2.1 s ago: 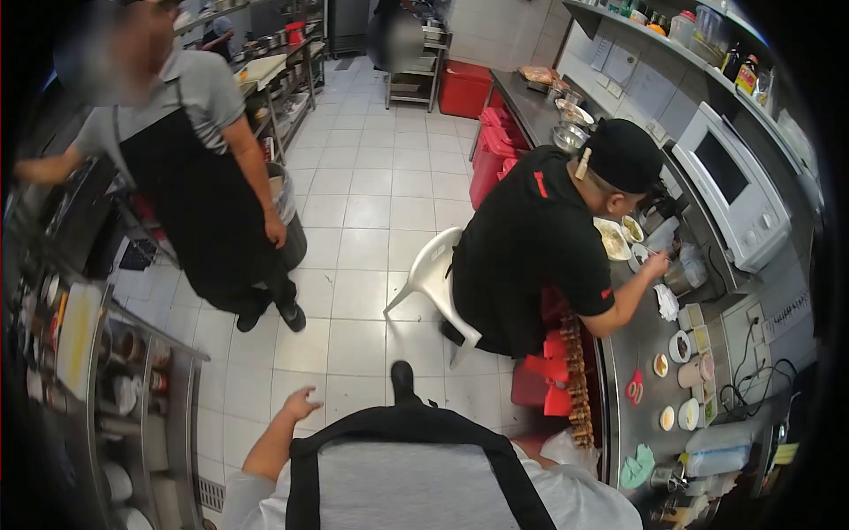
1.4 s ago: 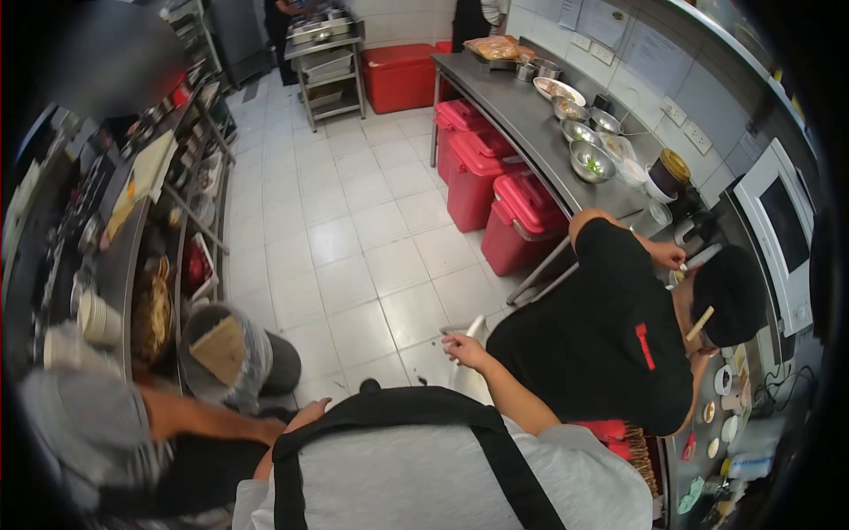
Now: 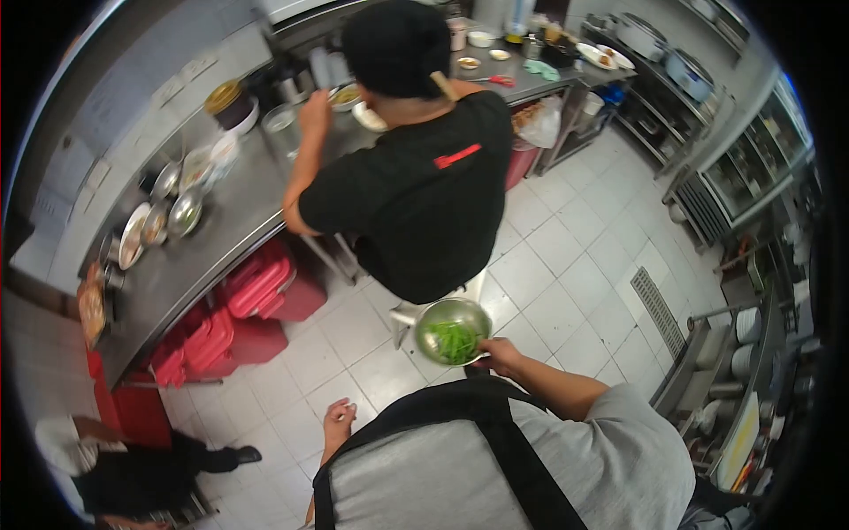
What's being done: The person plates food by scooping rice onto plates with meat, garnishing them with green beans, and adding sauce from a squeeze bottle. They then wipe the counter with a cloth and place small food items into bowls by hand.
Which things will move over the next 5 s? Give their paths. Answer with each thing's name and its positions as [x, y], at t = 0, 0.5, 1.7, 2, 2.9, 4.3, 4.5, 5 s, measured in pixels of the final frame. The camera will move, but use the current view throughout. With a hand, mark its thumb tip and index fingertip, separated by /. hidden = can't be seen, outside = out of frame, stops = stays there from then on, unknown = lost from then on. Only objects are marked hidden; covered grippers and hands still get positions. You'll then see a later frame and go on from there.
deep steel mixing bowl: [452, 331] [595, 217] [653, 98] [644, 80] [612, 48] [613, 48] [614, 55] [625, 68]
small bunch of green beans: hidden hidden hidden hidden hidden [609, 37] [601, 36] [594, 52]
loose pile of green beans: [455, 342] [590, 224] [650, 99] [638, 83] [613, 55] [617, 51] [618, 57] [627, 69]
left hand: [353, 409]/[351, 410] [576, 242]/[568, 241] [642, 93]/[640, 92] [634, 77]/[632, 76] [609, 50]/[609, 51] [617, 53]/[618, 55] [620, 60]/[622, 62] [635, 75]/[638, 77]
right hand: [475, 344]/[472, 343] [604, 242]/[598, 241] [661, 107]/[660, 103] [641, 87]/[638, 83] [612, 57]/[609, 54] [615, 39]/[612, 39] [607, 37]/[604, 37] [598, 49]/[593, 47]

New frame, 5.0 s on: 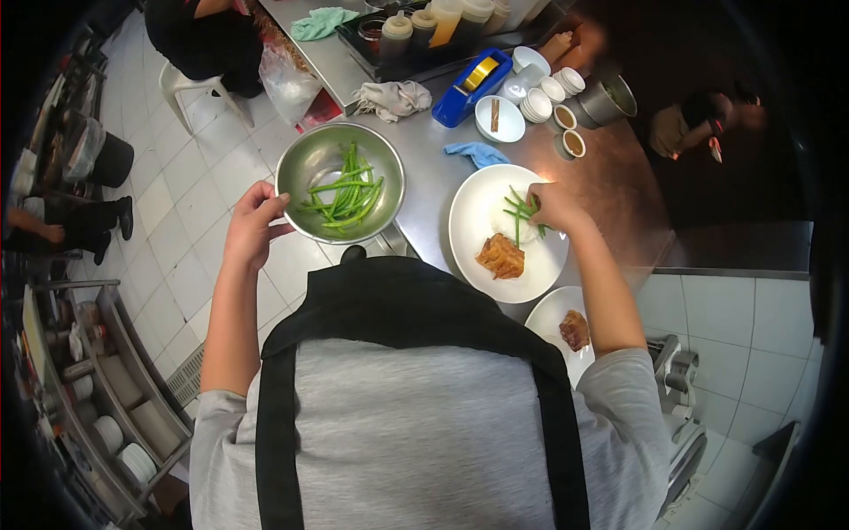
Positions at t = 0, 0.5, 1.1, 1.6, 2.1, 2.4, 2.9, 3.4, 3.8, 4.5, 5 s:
deep steel mixing bowl: [340, 183] [287, 237] [219, 302] [217, 377] [283, 453] [343, 464] [409, 456] [375, 467] [369, 468] [382, 455] [390, 444]
loose pile of green beans: [345, 196] [286, 255] [226, 312] [227, 388] [286, 451] [344, 458] [404, 456] [386, 461] [373, 464] [381, 466] [386, 450]
left hand: [287, 196]/[277, 201] [248, 263]/[244, 260] [204, 325]/[200, 332] [205, 399]/[203, 399] [258, 462]/[253, 465] [312, 471]/[304, 473] [379, 468]/[369, 467] [352, 475]/[343, 476] [340, 478]/[334, 480] [351, 467]/[342, 469] [356, 453]/[344, 454]
right hand: [536, 224]/[534, 206] [523, 208]/[525, 207] [523, 196]/[514, 185] [375, 288]/[349, 286] [291, 426]/[282, 422] [351, 431]/[343, 427] [418, 432]/[402, 435] [395, 437]/[382, 440] [382, 439]/[371, 442] [385, 452]/[375, 453] [397, 429]/[381, 431]

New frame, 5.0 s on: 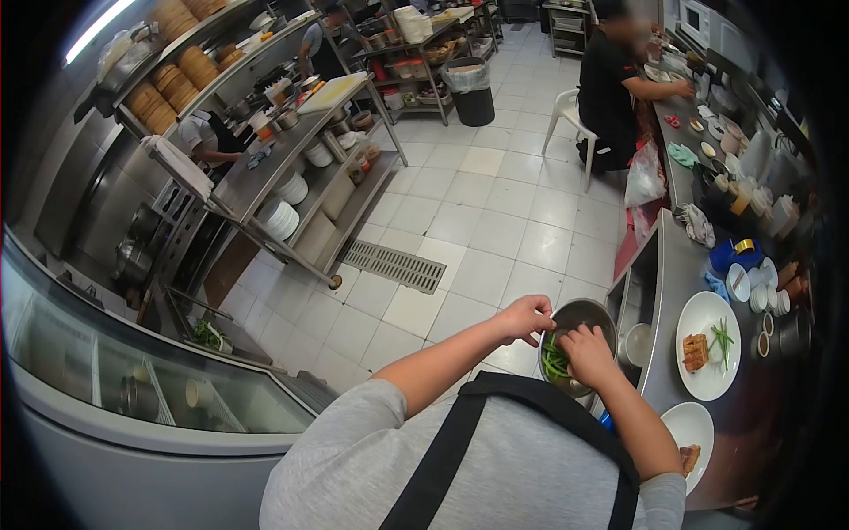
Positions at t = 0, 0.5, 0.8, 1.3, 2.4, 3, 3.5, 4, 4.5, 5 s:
deep steel mixing bowl: [578, 346] [577, 337] [571, 334] [576, 328] [649, 381] [638, 373] [642, 377] [640, 393] stops
small bunch of green beans: hidden hidden hidden hidden [679, 474] [669, 459] stops
loose pile of green beans: [556, 360] [555, 352] [550, 349] [557, 346] [640, 391] [631, 381] [635, 386] [623, 397] [630, 399] [630, 394]
left hand: [554, 327]/[545, 320] [554, 318]/[545, 313] [547, 315]/[540, 310] [549, 311]/[543, 304] [635, 349]/[629, 339] [620, 344]/[613, 337] [622, 350]/[615, 343] [623, 366]/[617, 359] stops
right hand: [573, 362]/[566, 348] [568, 355]/[568, 342] [566, 349]/[566, 339] [576, 339]/[577, 335] [678, 472]/[680, 472] [673, 463]/[681, 453] [673, 452]/[679, 445] [628, 411]/[628, 407] [674, 457]/[678, 458] [650, 489]/[653, 492]

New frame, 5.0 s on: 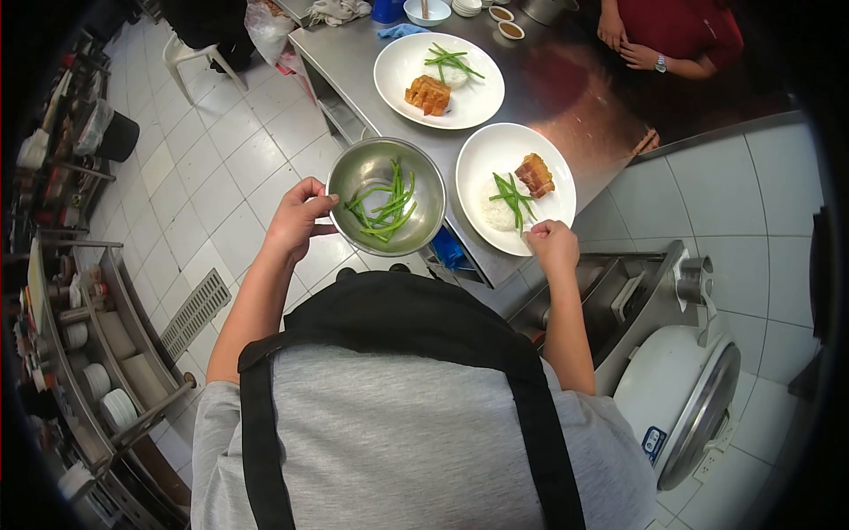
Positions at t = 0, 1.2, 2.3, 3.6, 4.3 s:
deep steel mixing bowl: [386, 196] [376, 193] [305, 211] [117, 223] [91, 147]
loose pile of green beans: [383, 208] [373, 203] [323, 217] [121, 220] [94, 147]
left hand: [338, 198]/[324, 199] [326, 196]/[314, 198] [274, 256]/[270, 260] [114, 252]/[112, 257] [89, 163]/[86, 169]
right hand: [529, 233]/[536, 233] [530, 206]/[532, 204] [444, 163]/[453, 160] [352, 196]/[365, 192] [176, 72]/[181, 69]

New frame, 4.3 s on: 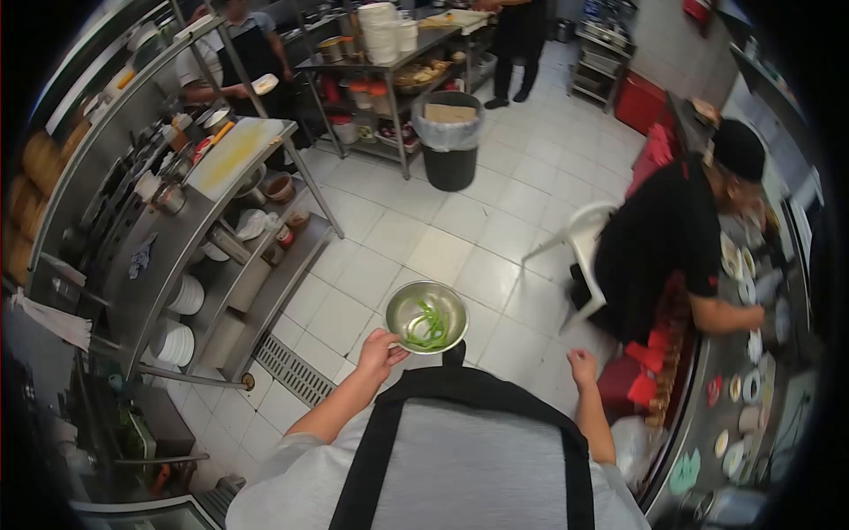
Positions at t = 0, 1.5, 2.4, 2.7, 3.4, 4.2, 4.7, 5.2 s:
deep steel mixing bowl: [427, 317] [559, 72] [688, 107] [706, 126] [721, 120] [734, 147] stops
loose pile of green beans: [428, 327] [559, 79] [687, 107] [705, 126] [721, 123] [727, 135] stops
left hand: [400, 336]/[389, 336] [541, 70]/[538, 68] [680, 105]/[678, 105] [698, 122]/[697, 124] [710, 112]/[709, 112] [731, 137]/[733, 137] stops
right hand: [569, 357]/[573, 357] [586, 185]/[589, 194] [633, 186]/[631, 190] [601, 200]/[597, 205] [605, 193]/[608, 196] [729, 153]/[733, 153] [733, 158]/[735, 159] [725, 157]/[728, 158]

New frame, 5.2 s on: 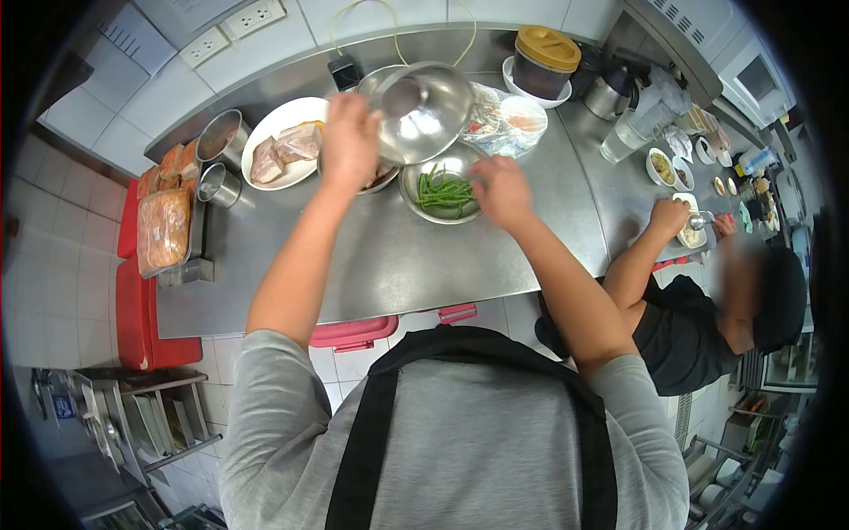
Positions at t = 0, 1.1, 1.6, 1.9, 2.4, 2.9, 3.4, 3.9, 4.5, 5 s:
deep steel mixing bowl: [419, 113] [418, 236] [445, 187] [446, 188] [446, 188] [446, 188] [446, 188] hidden hidden hidden
shallow steel dish: [444, 185] [560, 33] [568, 35] [568, 35] [568, 35] [568, 35] [568, 35] [568, 35] hidden hidden
loose pile of green beans: [444, 191] [551, 35] [554, 32] [554, 32] [554, 32] [554, 32] [554, 32] hidden hidden hidden
left hand: [373, 117]/[368, 109] [381, 264]/[375, 274] [412, 215]/[419, 215] [531, 290]/[519, 285] [596, 450]/[603, 426] [617, 440]/[612, 428] [675, 405]/[680, 393] [735, 340]/[732, 339] [754, 268]/[753, 259] [764, 256]/[762, 252]
right hand: [476, 185]/[476, 174] [580, 45]/[574, 55] [569, 309]/[557, 303] [577, 446]/[586, 444] [576, 504]/[581, 501] [691, 465]/[699, 455] [706, 417]/[715, 399] [748, 323]/[749, 315] [750, 226]/[748, 221] [780, 247]/[776, 240]

